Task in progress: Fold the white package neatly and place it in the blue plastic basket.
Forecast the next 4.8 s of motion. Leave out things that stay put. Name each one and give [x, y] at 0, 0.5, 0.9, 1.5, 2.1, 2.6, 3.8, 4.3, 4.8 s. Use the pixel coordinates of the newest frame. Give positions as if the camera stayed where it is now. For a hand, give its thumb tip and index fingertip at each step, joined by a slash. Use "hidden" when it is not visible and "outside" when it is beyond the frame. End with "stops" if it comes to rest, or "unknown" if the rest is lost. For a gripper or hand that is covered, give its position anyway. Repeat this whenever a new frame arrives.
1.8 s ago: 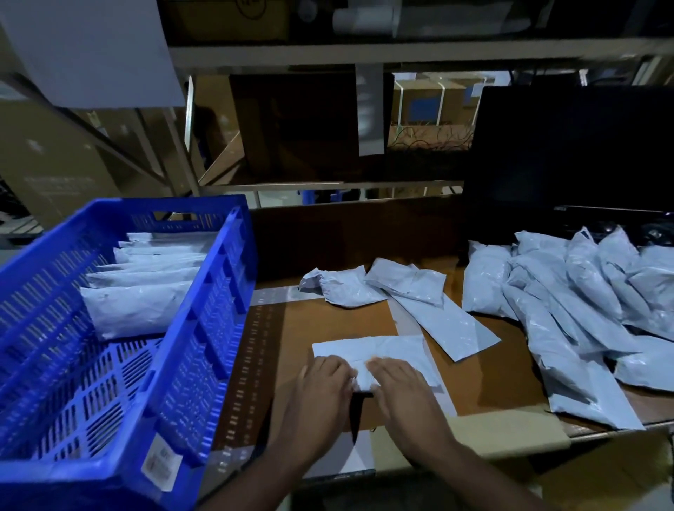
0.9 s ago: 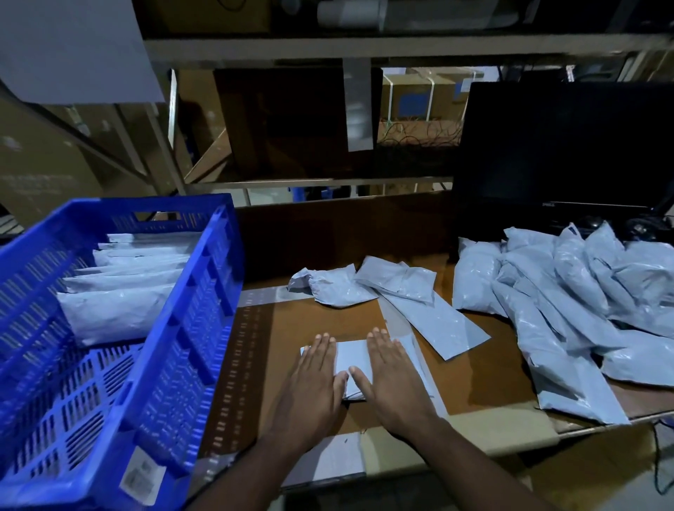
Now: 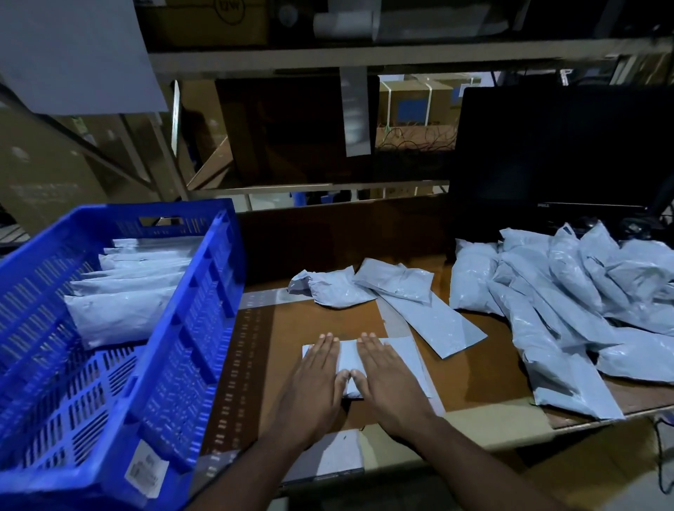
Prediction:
white plastic package: [358, 365] [361, 368] [356, 384] [342, 336] [84, 268] [59, 303] [110, 330] [124, 324] [124, 324]
white plastic package: [534, 336] [534, 336] [534, 336] [534, 336] [534, 336] [534, 336] [534, 336] [534, 336] [453, 326]
left hand: [344, 368]/[336, 335] [335, 359]/[325, 333] [343, 387]/[328, 356] [290, 310]/[288, 303] outside/[7, 206] [15, 292]/[6, 292] [98, 296]/[94, 286] [245, 253]/[244, 247] [449, 297]/[442, 293]
right hand: [359, 368]/[361, 332] [381, 369]/[399, 337] [378, 354]/[377, 315] [384, 312]/[384, 307] [191, 235]/[184, 225] [134, 271]/[135, 263] [166, 277]/[165, 277] [298, 266]/[299, 266] [490, 321]/[501, 309]

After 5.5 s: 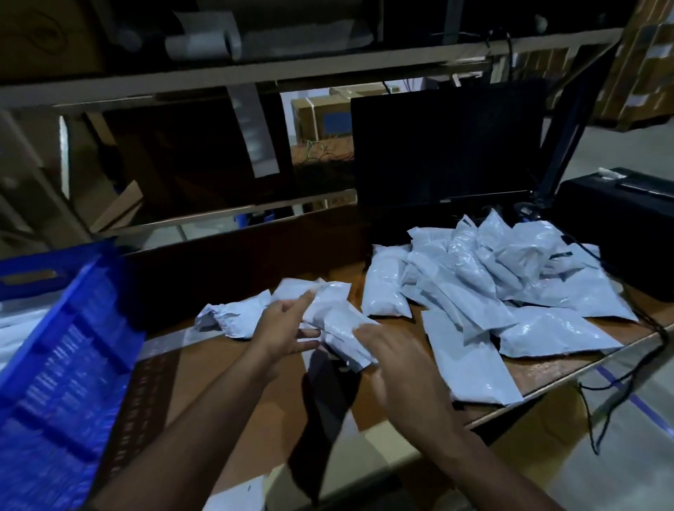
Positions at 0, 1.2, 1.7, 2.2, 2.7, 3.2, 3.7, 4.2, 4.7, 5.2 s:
white plastic package: [343, 330] [272, 398] [272, 401] [271, 405] [264, 404] [272, 402] [269, 403] [275, 404] [272, 403] [268, 407]
left hand: [314, 291]/[310, 302] [253, 420]/[254, 377] [247, 420]/[256, 380] [234, 416]/[225, 377] [229, 416]/[230, 376] [243, 433]/[241, 396] [211, 414]/[221, 381] [214, 441]/[228, 405] [239, 393]/[241, 364] [243, 410]/[234, 372]
right hand: [381, 367]/[354, 330] [278, 405]/[280, 385] [268, 413]/[269, 378] [285, 406]/[296, 365] [268, 410]/[265, 376] [267, 412]/[271, 403] [250, 420]/[244, 397] [247, 430]/[250, 422] [264, 389]/[276, 378] [262, 404]/[283, 356]

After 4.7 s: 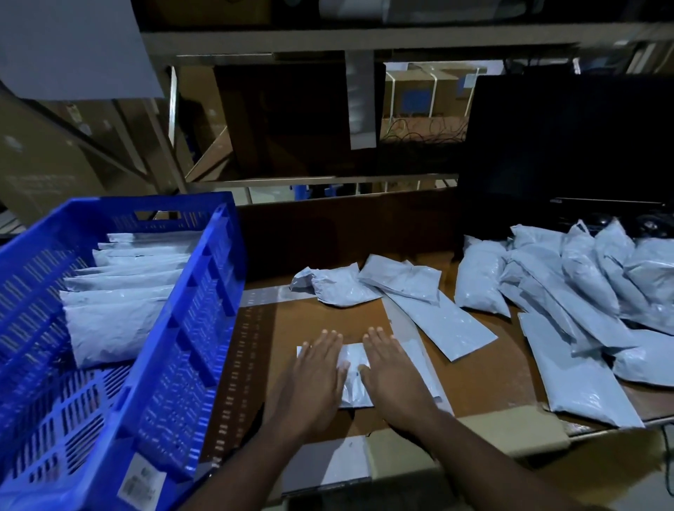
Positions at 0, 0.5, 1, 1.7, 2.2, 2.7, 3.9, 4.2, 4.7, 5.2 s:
white plastic package: [360, 372] [359, 374] [362, 377] [367, 357] [359, 376] [360, 378] [369, 381] stops
left hand: [345, 357]/[340, 330] [348, 373]/[332, 336] [345, 376]/[318, 336] [315, 379]/[320, 345] [322, 362]/[299, 329] [343, 378]/[339, 359] [342, 370]/[331, 331] [350, 403]/[347, 366] [352, 409]/[350, 368] [348, 382]/[342, 356]
right hand: [362, 358]/[366, 349] [366, 372]/[380, 331] [385, 382]/[407, 336] [426, 354]/[422, 339] [403, 352]/[413, 330] [362, 379]/[366, 358] [398, 376]/[406, 339] [381, 394]/[368, 357] [375, 399]/[365, 366] [362, 378]/[362, 358]

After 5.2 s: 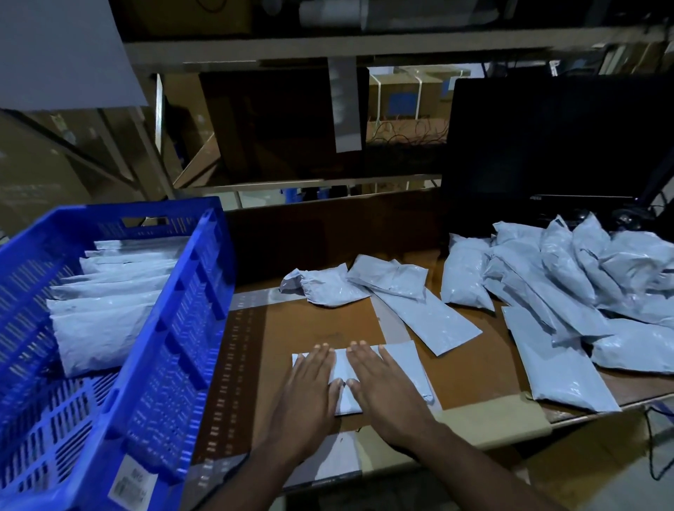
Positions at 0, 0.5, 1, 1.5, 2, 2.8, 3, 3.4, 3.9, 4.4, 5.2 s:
white plastic package: [358, 377] [359, 378] [356, 381] [348, 384] [281, 329] outside [63, 346] [104, 358] [106, 345] [94, 354] [86, 349]
left hand: [337, 379]/[332, 354] [338, 377]/[324, 340] [324, 365]/[323, 340] [323, 382]/[313, 352] [222, 276]/[233, 274] outside [7, 330]/[12, 321] [77, 359]/[68, 331] [86, 346]/[70, 316] [81, 334]/[54, 314] [287, 255]/[273, 251]
right hand: [351, 373]/[352, 355] [371, 384]/[386, 337] [383, 374]/[398, 339] [376, 362]/[380, 313] [349, 309]/[350, 308] [67, 282]/[72, 263] [132, 313]/[126, 299] [164, 344]/[160, 316] [166, 309]/[158, 302] [150, 284]/[146, 286] [344, 282]/[345, 285]

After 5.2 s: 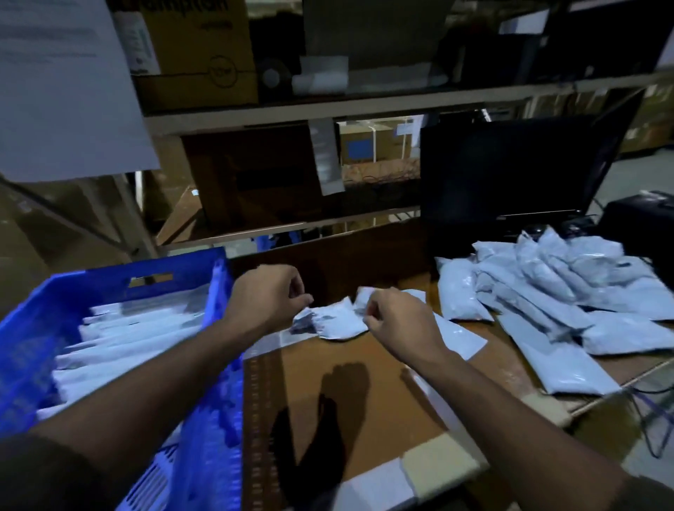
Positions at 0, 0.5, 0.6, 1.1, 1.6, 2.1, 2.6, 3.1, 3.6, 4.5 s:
white plastic package with dark stripe: [333, 320] [343, 320] [338, 325] [386, 390] [374, 387] [369, 377] [363, 390] [368, 389] [371, 393] [372, 396]
left hand: [311, 293]/[297, 291] [335, 326]/[332, 308] [326, 331]/[327, 315] [373, 374]/[375, 361] [340, 384]/[342, 371] [333, 367]/[334, 369] [320, 364]/[296, 359] [381, 391]/[360, 360] [375, 398]/[352, 364] [384, 402]/[370, 370]
right hand: [367, 311]/[368, 313] [417, 327]/[419, 329] [418, 328]/[419, 330] [390, 371]/[383, 362] [378, 402]/[361, 368] [392, 383]/[374, 357] [395, 384]/[378, 354] [379, 396]/[374, 375] [390, 400]/[379, 374] [393, 394]/[389, 392]

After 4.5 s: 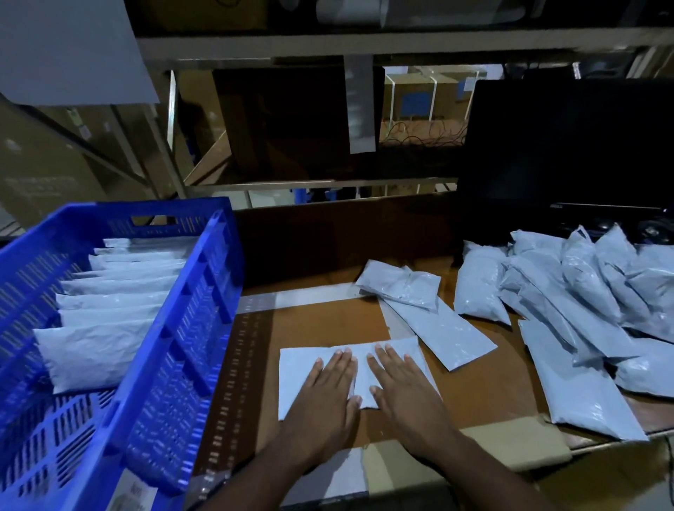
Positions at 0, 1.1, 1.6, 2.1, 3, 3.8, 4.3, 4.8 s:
white plastic package with dark stripe: [355, 377] [357, 377] [354, 380] [371, 357] [359, 394] [358, 394] [360, 393] [363, 400]
left hand: [359, 390]/[356, 352] [348, 382]/[327, 337] [346, 399]/[321, 345] [314, 360]/[317, 341] [364, 403]/[363, 365] [351, 388]/[341, 350] [348, 395]/[337, 353] [338, 398]/[330, 353]
right hand: [374, 381]/[375, 376] [382, 383]/[399, 338] [394, 416]/[393, 373] [424, 348]/[419, 331] [382, 390]/[380, 369] [367, 378]/[371, 364] [386, 394]/[405, 346] [400, 412]/[408, 368]

